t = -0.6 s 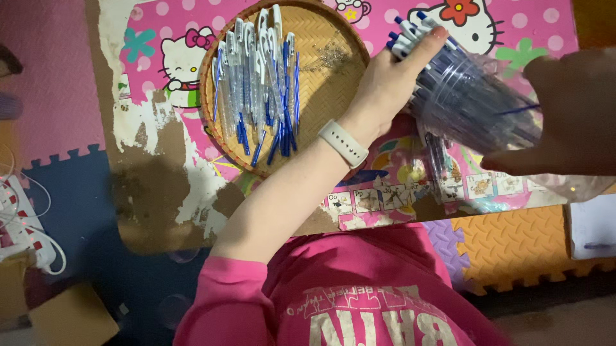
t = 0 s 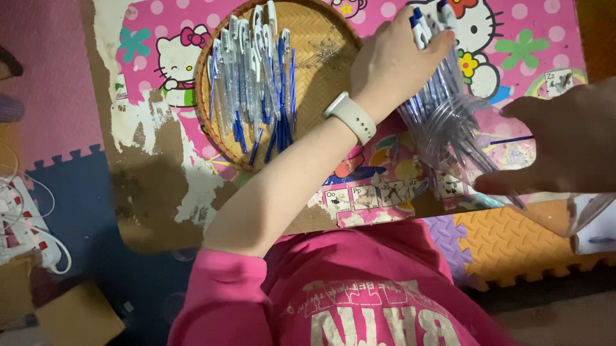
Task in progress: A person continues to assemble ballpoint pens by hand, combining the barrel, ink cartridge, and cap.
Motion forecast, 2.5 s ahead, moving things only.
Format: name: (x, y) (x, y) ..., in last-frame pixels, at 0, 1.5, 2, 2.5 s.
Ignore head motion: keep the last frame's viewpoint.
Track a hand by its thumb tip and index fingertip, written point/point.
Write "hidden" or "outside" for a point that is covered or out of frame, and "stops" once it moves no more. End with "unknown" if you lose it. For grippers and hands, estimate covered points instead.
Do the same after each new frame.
bundle of blue and white pens: (435, 82) (427, 103) (421, 87) (421, 87)
clear plastic jar: (510, 163) hidden outside (608, 208)
left hand: (447, 34)/(423, 30) (471, 107)/(483, 53) (492, 212)/(496, 208) (505, 229)/(503, 239)

